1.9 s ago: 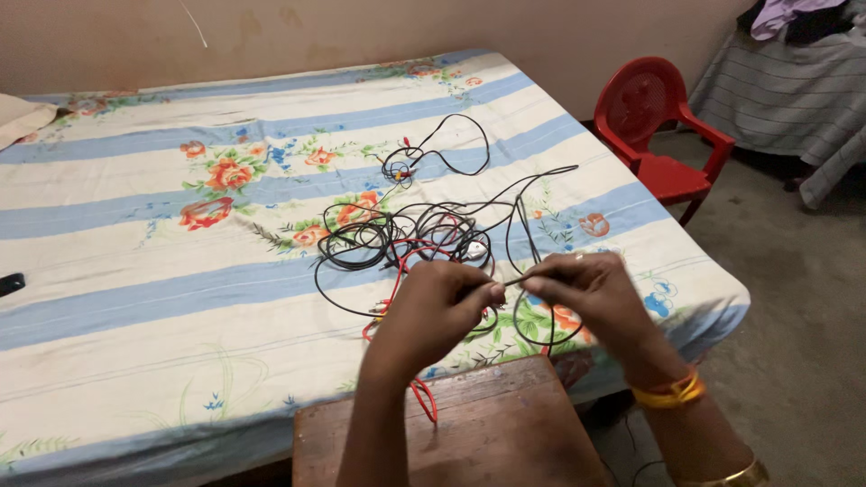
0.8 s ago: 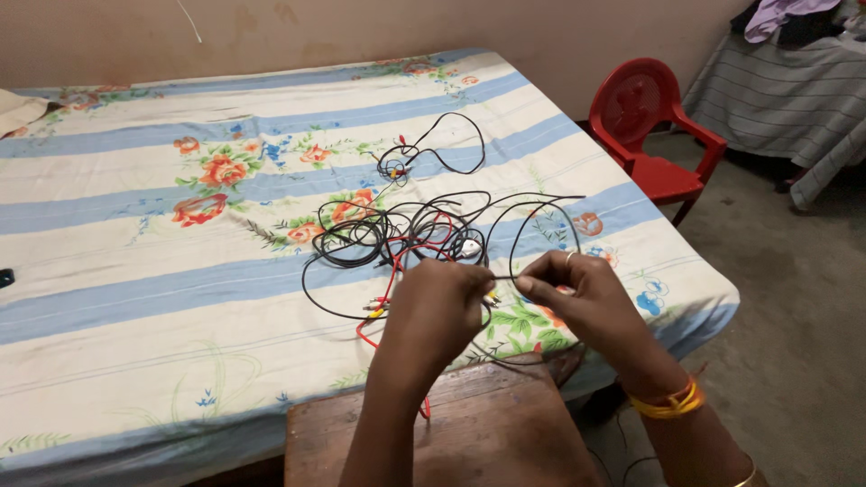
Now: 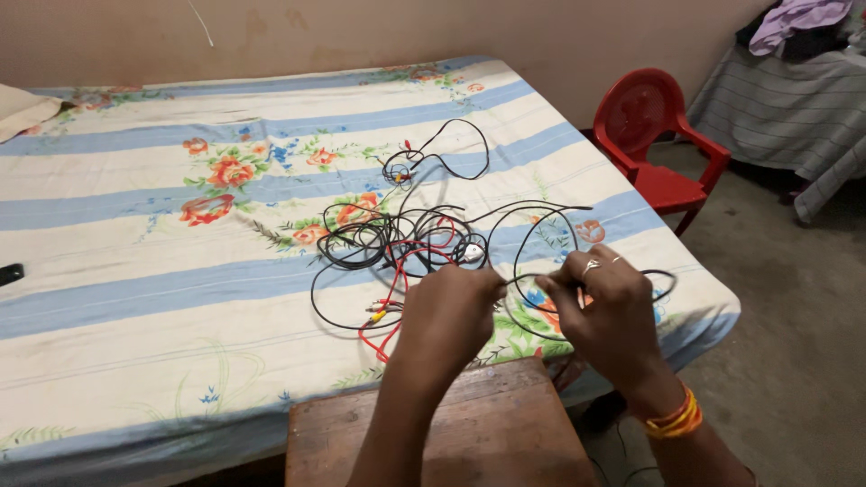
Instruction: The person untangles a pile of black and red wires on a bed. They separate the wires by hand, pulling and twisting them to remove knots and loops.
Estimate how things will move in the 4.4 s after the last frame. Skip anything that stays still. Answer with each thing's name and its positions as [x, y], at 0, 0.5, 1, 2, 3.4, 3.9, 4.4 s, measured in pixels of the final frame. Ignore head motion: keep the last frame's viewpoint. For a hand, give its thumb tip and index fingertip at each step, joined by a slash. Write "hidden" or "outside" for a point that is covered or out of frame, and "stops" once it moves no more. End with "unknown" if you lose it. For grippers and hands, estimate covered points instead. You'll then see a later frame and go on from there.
long black wire: [521, 277] [513, 282] [519, 263] [518, 285] [516, 278] [504, 283] [510, 299]
left hand: [492, 295]/[498, 294] [490, 290]/[499, 288] [488, 282]/[485, 288] [502, 294]/[511, 295] [502, 285]/[498, 288] [492, 292]/[487, 306] [502, 300]/[492, 317]
right hand: [542, 278]/[564, 283] [524, 289]/[555, 302] [556, 261]/[581, 279] [522, 292]/[515, 291] [536, 278]/[547, 281] [522, 280]/[526, 273] [521, 299]/[527, 293]

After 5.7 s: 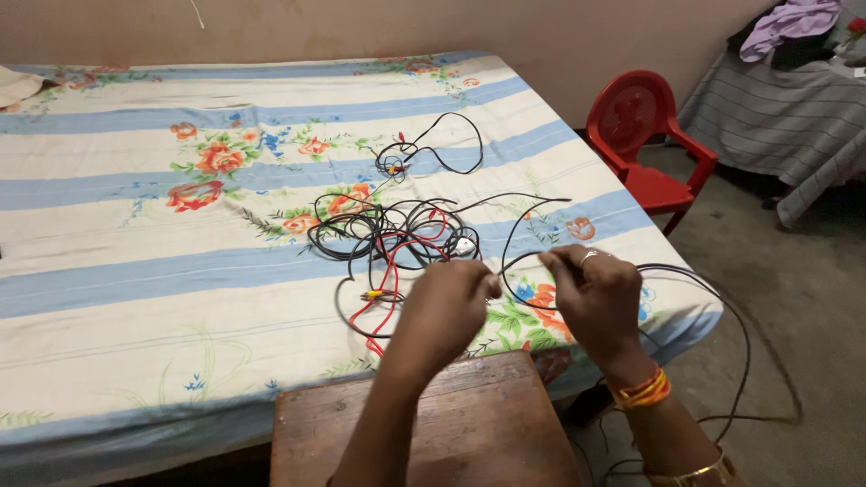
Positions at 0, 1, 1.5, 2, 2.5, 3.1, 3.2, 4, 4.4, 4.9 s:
long black wire: [520, 258] [512, 275] [511, 270] [512, 280] [511, 290] [527, 283] [528, 283] [517, 291] [518, 283] [518, 303]
left hand: [495, 276]/[496, 287] [494, 284]/[490, 291] [493, 288]/[491, 295] [482, 284]/[481, 286] [481, 305]/[495, 308] [481, 303]/[507, 294] [488, 301]/[510, 295] [499, 299]/[516, 292] [494, 288]/[519, 277] [493, 310]/[514, 306]
right hand: [547, 253]/[553, 253] [532, 271]/[538, 273] [533, 263]/[549, 273] [540, 281]/[544, 291] [546, 287]/[546, 292] [557, 282]/[559, 284] [557, 280]/[559, 283] [518, 293]/[534, 296] [524, 287]/[525, 288] [525, 313]/[538, 316]

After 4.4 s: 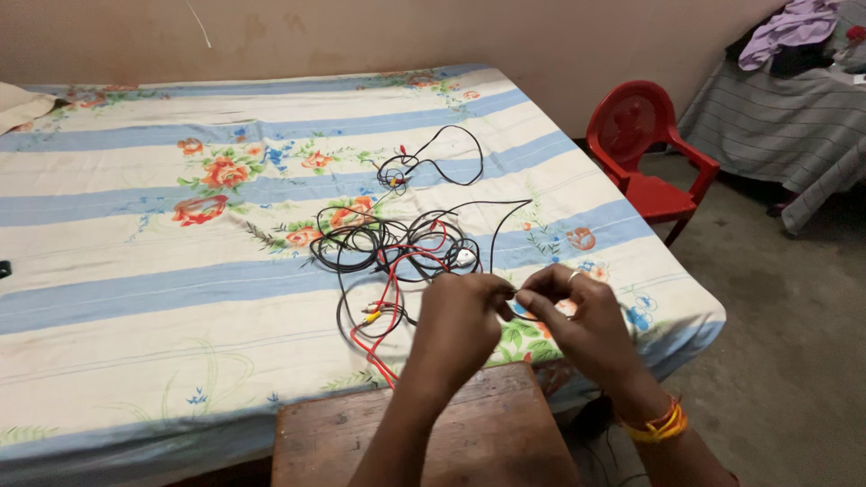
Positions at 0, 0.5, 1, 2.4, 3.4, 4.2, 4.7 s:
long black wire: [516, 295] [515, 315] [527, 298] [523, 305] [508, 302] [525, 286] [521, 287]
left hand: [491, 301]/[516, 289] [491, 322]/[512, 318] [510, 312]/[518, 314] [511, 312]/[511, 325] [492, 300]/[497, 305] [498, 302]/[506, 307] [501, 296]/[503, 295]
right hand: [521, 299]/[523, 300] [522, 325]/[536, 328] [543, 300]/[546, 306] [537, 302]/[541, 313] [517, 304]/[536, 305] [545, 276]/[552, 271] [522, 296]/[546, 300]

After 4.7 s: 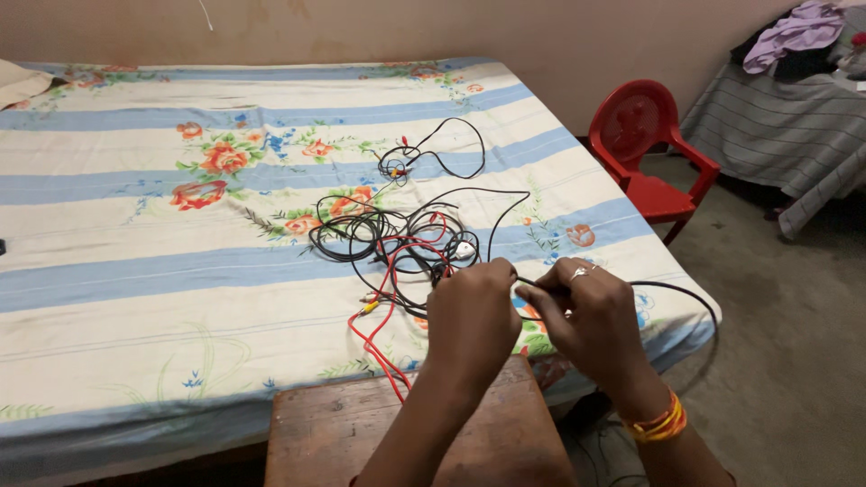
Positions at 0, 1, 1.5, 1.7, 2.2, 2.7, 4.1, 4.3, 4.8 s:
left hand: [502, 289]/[504, 288] [503, 294]/[512, 300] [510, 281]/[494, 288] [487, 281]/[499, 274] [481, 285]/[496, 283] [489, 295]/[514, 284] [493, 296]/[518, 288] [484, 289]/[498, 269] [483, 289]/[503, 284]
right hand: [523, 289]/[547, 294] [528, 286]/[540, 286] [533, 284]/[558, 290] [535, 277]/[546, 292] [538, 279]/[546, 287] [532, 286]/[544, 291] [544, 288]/[558, 291] stops

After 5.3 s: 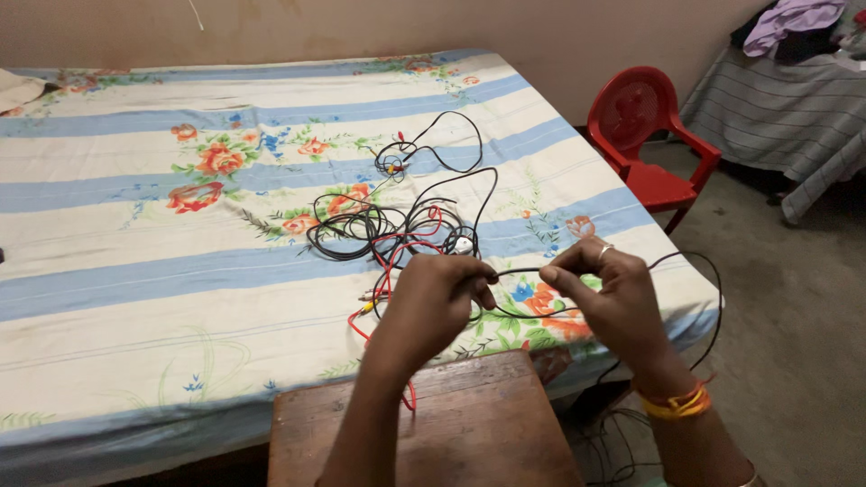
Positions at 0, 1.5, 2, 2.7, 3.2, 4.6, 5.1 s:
long black wire: [518, 271] [518, 274] [510, 297] [511, 286] [519, 290] [514, 275] [508, 270]
left hand: [478, 281]/[496, 277] [502, 272]/[492, 289] [489, 299]/[492, 301] [498, 292]/[495, 292] [505, 299]/[515, 299] [506, 276]/[502, 281] [495, 274]/[502, 281]
right hand: [542, 274]/[546, 277] [534, 271]/[549, 277] [509, 303]/[530, 301] [522, 292]/[543, 299] [521, 287]/[524, 294] [528, 281]/[521, 271] [525, 272]/[523, 262]

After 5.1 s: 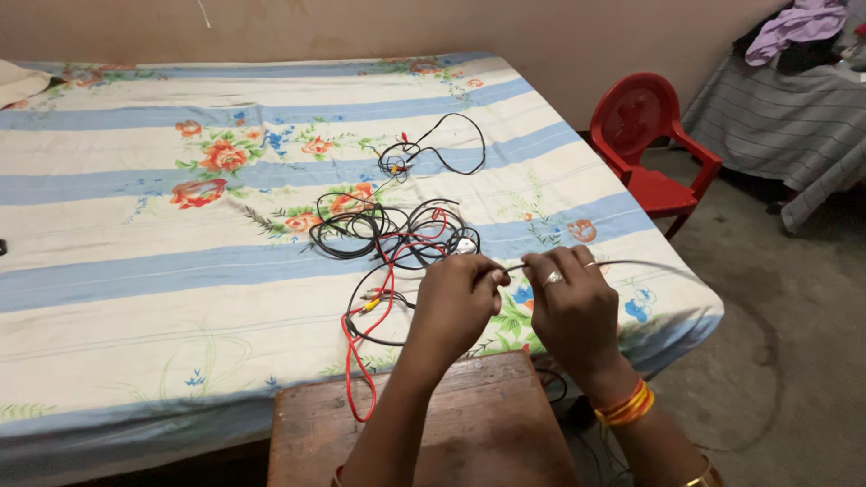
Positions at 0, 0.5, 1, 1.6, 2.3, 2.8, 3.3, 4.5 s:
left hand: [500, 272]/[508, 279] [496, 280]/[500, 289] [492, 285]/[495, 294] [499, 281]/[499, 288] [498, 287]/[494, 302] [509, 286]/[510, 292] [485, 287]/[487, 295] [499, 292]/[500, 300]
right hand: [531, 270]/[529, 260] [516, 280]/[507, 277] [524, 284]/[532, 281] [516, 284]/[519, 284] [529, 280]/[540, 278] [521, 281]/[518, 293] [519, 286]/[533, 294] [526, 276]/[525, 273]

